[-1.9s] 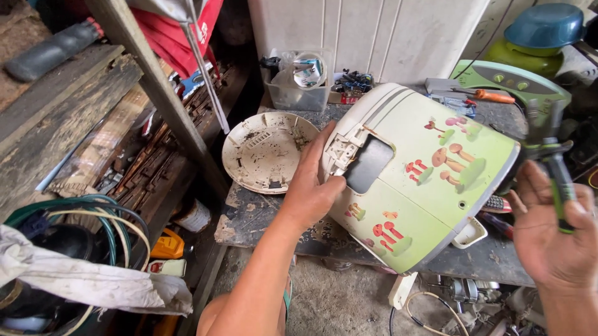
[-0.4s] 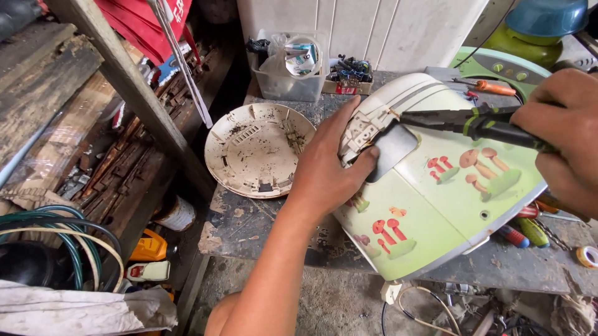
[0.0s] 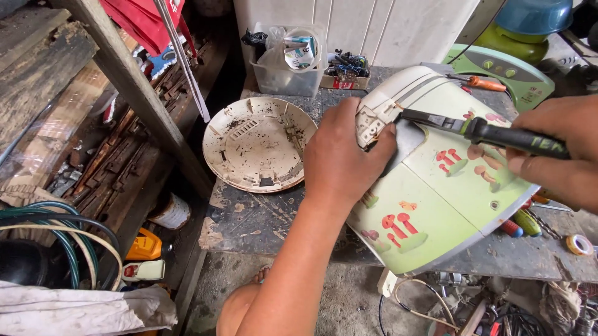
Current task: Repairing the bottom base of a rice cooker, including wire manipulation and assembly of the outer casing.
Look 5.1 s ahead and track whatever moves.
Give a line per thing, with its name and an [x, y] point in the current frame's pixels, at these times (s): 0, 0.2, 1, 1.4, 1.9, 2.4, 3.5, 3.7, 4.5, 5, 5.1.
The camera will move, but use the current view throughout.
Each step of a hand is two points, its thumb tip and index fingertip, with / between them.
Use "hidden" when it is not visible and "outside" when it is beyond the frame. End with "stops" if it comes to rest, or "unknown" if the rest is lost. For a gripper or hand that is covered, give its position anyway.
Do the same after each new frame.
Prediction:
green rice cooker with mushroom print: [439, 170] [451, 181] [472, 192] [474, 193] [472, 197] [474, 198] [477, 202] [480, 198] [483, 193] [477, 190] [479, 186]
black and green pliers: [478, 130] [481, 164] [483, 243] [486, 242] [473, 249] [470, 244] [482, 248] [495, 264] [466, 242] [462, 238] [466, 226]
left hand: [389, 130]/[361, 115] [401, 158]/[357, 113] [423, 237]/[373, 159] [424, 239]/[372, 163] [413, 239]/[369, 160] [416, 237]/[368, 159] [414, 235]/[365, 156] [413, 241]/[366, 147] [411, 230]/[373, 138] [389, 230]/[371, 133] [393, 220]/[376, 132]
right hand: [516, 168]/[514, 163] [520, 200]/[523, 195] [516, 287]/[519, 261] [530, 292]/[531, 260] [495, 295]/[495, 269] [500, 296]/[494, 261] [498, 294]/[520, 295] [516, 311]/[513, 289] [487, 289]/[512, 284] [478, 284]/[504, 287] [483, 273]/[508, 277]

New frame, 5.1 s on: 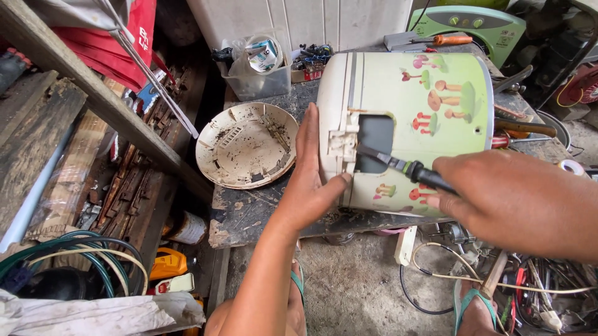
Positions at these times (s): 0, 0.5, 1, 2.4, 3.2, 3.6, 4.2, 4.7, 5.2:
green rice cooker with mushroom print: [406, 131] [401, 124] [397, 123] [398, 164] [397, 157] [397, 135] [401, 130] [403, 129] [408, 129]
black and green pliers: [413, 170] [422, 148] [424, 141] [397, 271] [405, 264] [402, 260] [428, 234] [415, 250] [435, 219]
left hand: [345, 179]/[310, 107] [345, 147]/[313, 94] [344, 144]/[312, 93] [328, 237]/[296, 140] [332, 224]/[294, 136] [360, 191]/[306, 126] [369, 181]/[308, 121] [371, 182]/[308, 120] [374, 185]/[311, 122]
right hand: [433, 206]/[457, 205] [439, 177]/[467, 180] [446, 167]/[462, 160] [414, 292]/[425, 291] [422, 299]/[423, 281] [406, 308]/[402, 289] [433, 297]/[420, 261] [432, 309]/[416, 270] [442, 286]/[424, 248]

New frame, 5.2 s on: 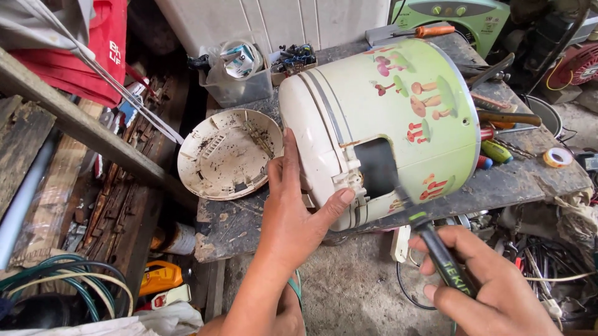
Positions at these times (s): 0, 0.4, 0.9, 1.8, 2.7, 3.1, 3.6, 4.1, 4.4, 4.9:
black and green pliers: [419, 221] [422, 213] [407, 228] [404, 231] [417, 219] [421, 204] [418, 198] [423, 198] [416, 213] [445, 233]
left hand: [349, 193]/[283, 130] [350, 194]/[283, 132] [353, 196]/[285, 133] [351, 197]/[286, 134] [344, 207]/[287, 135] [338, 207]/[282, 132] [338, 209]/[284, 132] [345, 208]/[287, 135] [339, 207]/[284, 134] [356, 208]/[292, 143]
right hand: [429, 291]/[409, 252] [425, 282]/[409, 239] [420, 284]/[418, 243] [423, 282]/[415, 241] [456, 264]/[435, 229] [464, 229]/[442, 213] [464, 223]/[443, 209] [469, 218]/[433, 191] [456, 248]/[433, 217] [424, 297]/[416, 266]

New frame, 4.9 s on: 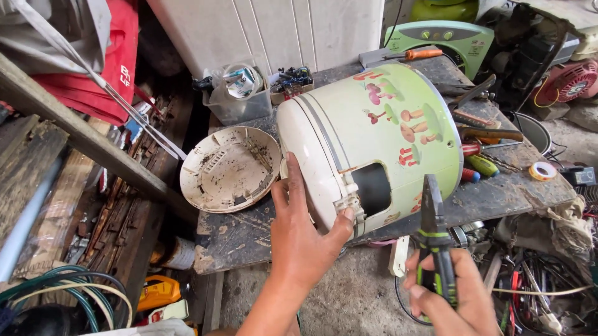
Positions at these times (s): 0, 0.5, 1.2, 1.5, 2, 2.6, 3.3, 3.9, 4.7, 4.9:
green rice cooker with mushroom print: [370, 147] [372, 147] [372, 147] [371, 147] [370, 148] [387, 154] [376, 166] [373, 190] [382, 188] [382, 188]
black and green pliers: [434, 239] [389, 250] [405, 248] [401, 247] [407, 245] [382, 262] [349, 294] [372, 302] [372, 298] [376, 293]
left hand: [347, 214]/[289, 153] [349, 219]/[287, 157] [349, 217]/[288, 158] [348, 218]/[288, 158] [341, 226]/[283, 166] [340, 225]/[289, 164] [334, 228]/[297, 179] [340, 257]/[286, 208] [335, 266]/[275, 216] [337, 263]/[277, 215]
right hand: [414, 301]/[407, 271] [408, 294]/[401, 271] [411, 288]/[418, 262] [409, 282]/[413, 260] [409, 274]/[413, 241] [389, 288]/[395, 273] [364, 326]/[373, 306] [386, 308]/[382, 309] [397, 324]/[391, 311] [406, 326]/[392, 302]

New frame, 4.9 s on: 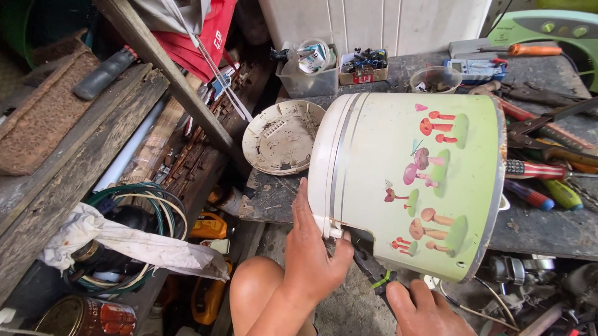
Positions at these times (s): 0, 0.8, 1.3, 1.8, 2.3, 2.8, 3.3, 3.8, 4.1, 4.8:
green rice cooker with mushroom print: [406, 181] [412, 157] [411, 148] [413, 146] [421, 144] [414, 148] [391, 130] [405, 138] [428, 139] [420, 131]
black and green pliers: [384, 283] [397, 262] [416, 256] [465, 262] [417, 259] [525, 175] [451, 63] [481, 141] [522, 189] [487, 218]
left hand: [343, 237]/[302, 182] [361, 206]/[318, 140] [380, 196]/[335, 132] [384, 202]/[336, 139] [392, 209]/[340, 143] [393, 193]/[315, 132] [383, 190]/[335, 170] [382, 207]/[363, 192] [389, 208]/[362, 194] [397, 207]/[367, 182]
right hand: [404, 322]/[397, 296] [395, 288]/[406, 280] [402, 293]/[408, 275] [422, 295]/[435, 276] [413, 301]/[412, 283] [497, 191]/[514, 187] [452, 109]/[472, 84] [469, 168]/[500, 152] [494, 215]/[524, 208] [531, 252]/[526, 222]

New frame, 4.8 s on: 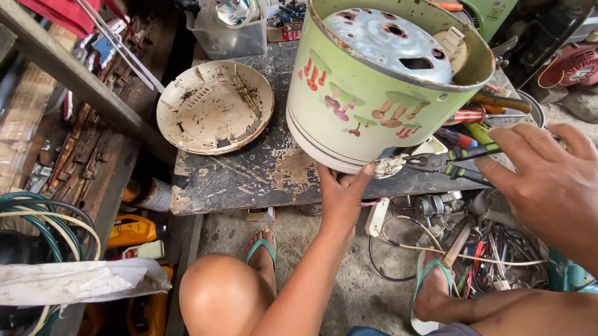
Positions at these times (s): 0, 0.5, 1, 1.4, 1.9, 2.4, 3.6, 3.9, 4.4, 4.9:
green rice cooker with mushroom print: [385, 79] [383, 88] [381, 92] [379, 81] [397, 71] [407, 55] [405, 54] [403, 57] [400, 57] [388, 63]
black and green pliers: [448, 163] [431, 165] [428, 168] [441, 165] [440, 206] [444, 208] [426, 197] [421, 193] [441, 198] [440, 179]
left hand: [372, 166]/[328, 145] [371, 177]/[328, 151] [369, 179]/[330, 153] [367, 174]/[318, 151] [413, 152]/[362, 90] [434, 97]/[395, 86] [436, 113]/[398, 100] [442, 113]/[400, 106] [439, 113]/[398, 104] [436, 120]/[402, 100]
right hand: [489, 187]/[484, 161] [473, 173]/[468, 159] [465, 170]/[469, 160] [483, 176]/[480, 166] [433, 229]/[449, 226] [430, 221]/[447, 219] [429, 219]/[437, 212] [429, 220]/[433, 208] [452, 227]/[450, 211] [466, 196]/[458, 185]

